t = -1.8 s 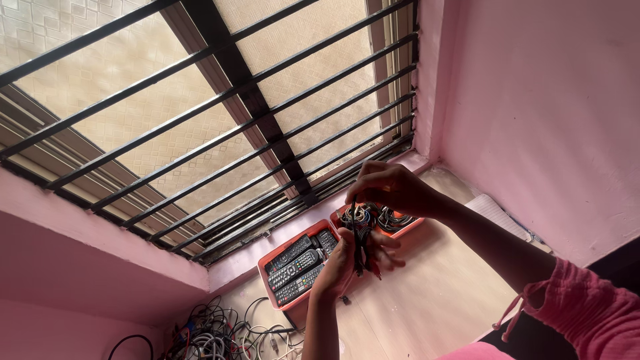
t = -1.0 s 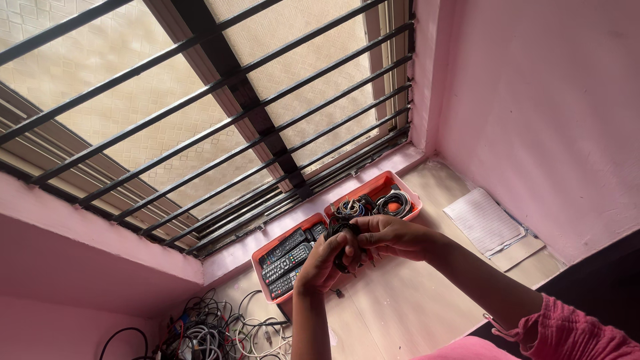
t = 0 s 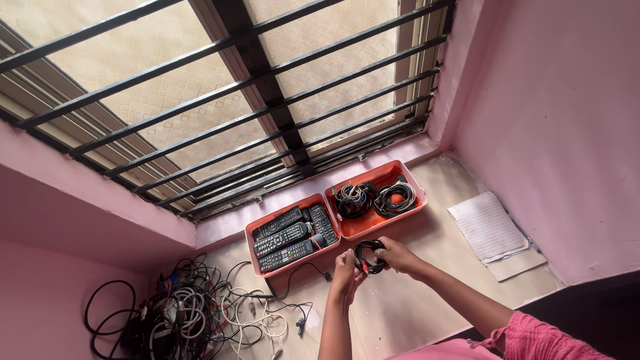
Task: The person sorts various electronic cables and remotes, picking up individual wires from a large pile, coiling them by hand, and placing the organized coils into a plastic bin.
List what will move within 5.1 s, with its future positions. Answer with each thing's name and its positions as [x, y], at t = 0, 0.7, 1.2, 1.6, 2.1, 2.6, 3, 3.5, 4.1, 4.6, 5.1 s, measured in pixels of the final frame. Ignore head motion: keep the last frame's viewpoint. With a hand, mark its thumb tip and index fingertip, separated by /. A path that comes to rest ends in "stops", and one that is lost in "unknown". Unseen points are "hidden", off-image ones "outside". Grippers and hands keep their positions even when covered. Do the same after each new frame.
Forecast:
black RCA cable with colored plugs: [371, 257] [368, 260] [368, 263] [362, 263] [375, 259] [367, 255] [364, 251] [357, 248] [357, 251] [349, 246] [348, 245]
left hand: [350, 247]/[359, 252] [356, 267]/[354, 259] [355, 257]/[353, 256] [344, 247]/[355, 256] [361, 235]/[370, 245] [359, 229]/[351, 232] [353, 229]/[353, 234] [348, 223]/[354, 237] [347, 225]/[352, 238] [342, 222]/[338, 232] [339, 220]/[339, 232]
right hand: [375, 251]/[376, 253] [377, 250]/[370, 250] [376, 258]/[363, 247] [376, 248]/[364, 247] [373, 245]/[365, 242] [373, 255]/[363, 245] [370, 251]/[359, 244] [367, 244]/[363, 240] [365, 245]/[359, 246] [356, 251]/[358, 235] [356, 234]/[357, 235]

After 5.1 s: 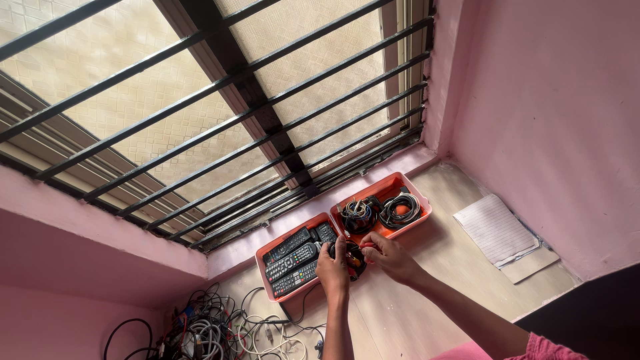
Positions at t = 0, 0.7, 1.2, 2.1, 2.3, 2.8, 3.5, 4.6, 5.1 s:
black RCA cable with colored plugs: [354, 260] [353, 257] [356, 264] [365, 249] [387, 218] [392, 205] stops
left hand: [342, 236]/[343, 248] [344, 237]/[343, 249] [336, 246]/[349, 247] [311, 267]/[321, 262] [309, 269]/[318, 264] [308, 265]/[318, 262] [304, 261]/[314, 257] [264, 347]/[260, 342] [189, 357]/[181, 357]
right hand: [361, 248]/[362, 249] [362, 246]/[360, 250] [371, 240]/[361, 244] [372, 247]/[373, 239] [392, 218]/[393, 211] [396, 194]/[395, 190] [397, 197]/[410, 194] [404, 206]/[414, 218] [365, 236]/[372, 247]

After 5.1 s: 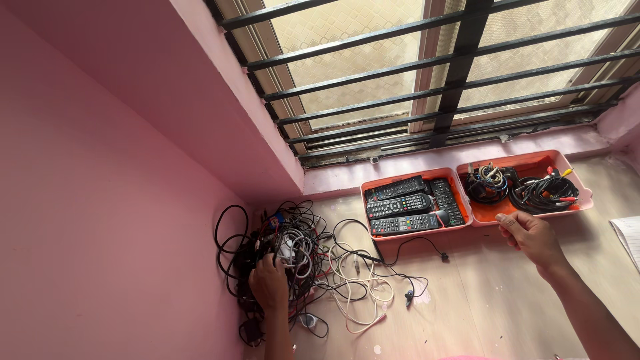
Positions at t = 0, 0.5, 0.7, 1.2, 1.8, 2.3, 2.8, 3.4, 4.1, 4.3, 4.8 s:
thick black HDMI cable: [240, 240] [376, 227] [416, 253] [478, 246] [481, 262] [490, 267] [510, 227] [463, 193] [521, 177] [529, 196] [518, 200]
thick black HDMI cable: hidden hidden [422, 294] [464, 280] [488, 301] [501, 305] [538, 304] stops
short red cable: hidden hidden hidden [430, 252] [457, 266] [468, 264] [483, 263] outside outside outside outside
left hand: [278, 256]/[270, 253] [393, 234]/[383, 230] [428, 251]/[416, 239] [351, 278]/[339, 261] [431, 274]/[417, 249] [463, 274]/[461, 266] [473, 231]/[474, 244] [262, 196]/[281, 211] [414, 184]/[427, 201] [479, 195]/[491, 216] [467, 152]/[487, 160]
right hand: [501, 217]/[503, 232] [421, 244]/[418, 210] [424, 250]/[411, 240] [513, 241]/[504, 239] [514, 266]/[504, 259] [522, 284]/[508, 270] [535, 236]/[537, 240] [583, 215]/[592, 219] [584, 228]/[566, 199] [586, 211]/[539, 182] [519, 223]/[510, 193]

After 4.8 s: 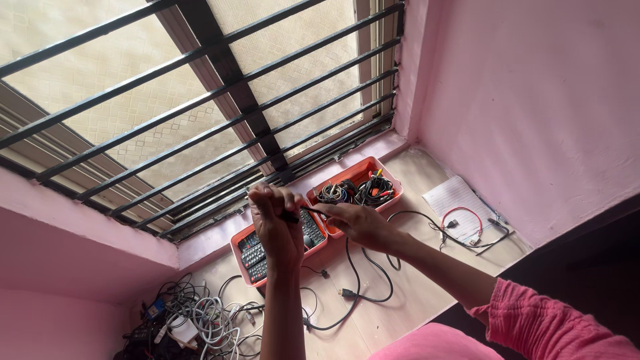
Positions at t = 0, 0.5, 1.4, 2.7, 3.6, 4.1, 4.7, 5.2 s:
thick black HDMI cable: [312, 210] [351, 240] [235, 118] [211, 199] [258, 189] [226, 214] [240, 220] [256, 225]
short red cable: [463, 215] [463, 215] [416, 237] [376, 270] stops
left hand: [251, 194]/[267, 194] [334, 239]/[334, 258] [170, 143]/[189, 197] [137, 230]/[157, 262] [247, 243]/[255, 271] [140, 202]/[166, 222] [272, 197]/[272, 208] [300, 235]/[294, 231]
right hand: [330, 224]/[314, 204] [349, 229]/[363, 219] [388, 269]/[381, 261] [248, 199]/[239, 198] [269, 210]/[272, 190] [263, 256]/[258, 244] [287, 223]/[275, 235] [307, 209]/[282, 222]

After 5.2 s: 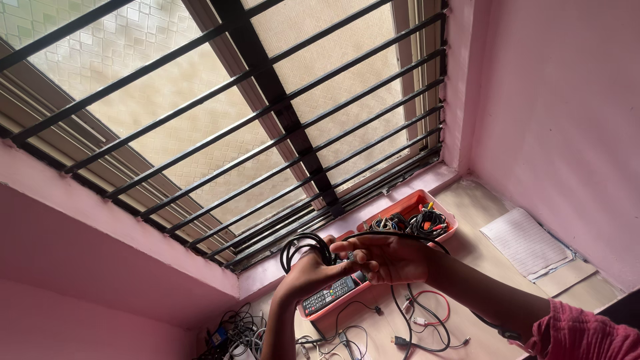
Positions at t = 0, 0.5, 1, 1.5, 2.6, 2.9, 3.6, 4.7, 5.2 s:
thick black HDMI cable: [310, 250] [336, 274] [356, 281] [367, 293] [343, 267] [358, 270] [349, 257] [355, 258] [359, 260]
left hand: [352, 261]/[345, 258] [353, 285]/[335, 294] [340, 264]/[335, 283] [349, 274]/[341, 294] [338, 240]/[357, 257] [341, 249]/[351, 280] [324, 233]/[335, 248] [329, 229]/[336, 246] [331, 230]/[347, 251]
right hand: [359, 237]/[335, 248] [402, 321]/[347, 277] [418, 217]/[412, 213] [353, 270]/[347, 277] [352, 267]/[351, 259] [353, 238]/[348, 242] [367, 230]/[350, 227] [368, 246]/[358, 242] [377, 269]/[367, 246]

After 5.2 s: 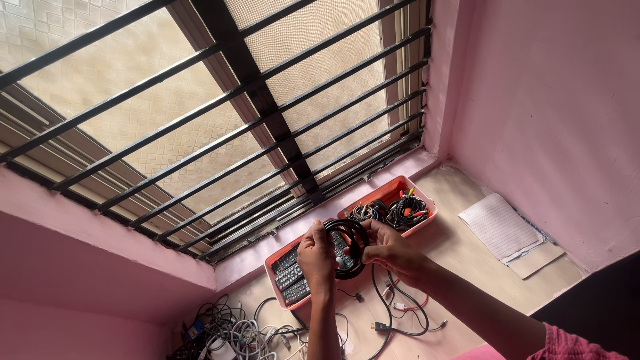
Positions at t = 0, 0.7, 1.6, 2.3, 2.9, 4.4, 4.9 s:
thick black HDMI cable: [344, 249] [350, 255] [354, 249] [345, 262] [368, 218] [363, 216] [363, 216]
thick black HDMI cable: [393, 310] [393, 310] [393, 310] [393, 310] [393, 310] [391, 288] [382, 231]
left hand: [315, 220]/[331, 241] [319, 227]/[335, 247] [331, 241]/[342, 249] [320, 249]/[336, 257] [323, 258]/[336, 255] [394, 282]/[392, 279] [347, 295]/[342, 306]
right hand: [362, 257]/[351, 235] [359, 264]/[349, 252] [361, 230]/[360, 218] [356, 252]/[350, 245] [381, 209]/[376, 202] [384, 256]/[360, 250] [422, 212]/[414, 219]

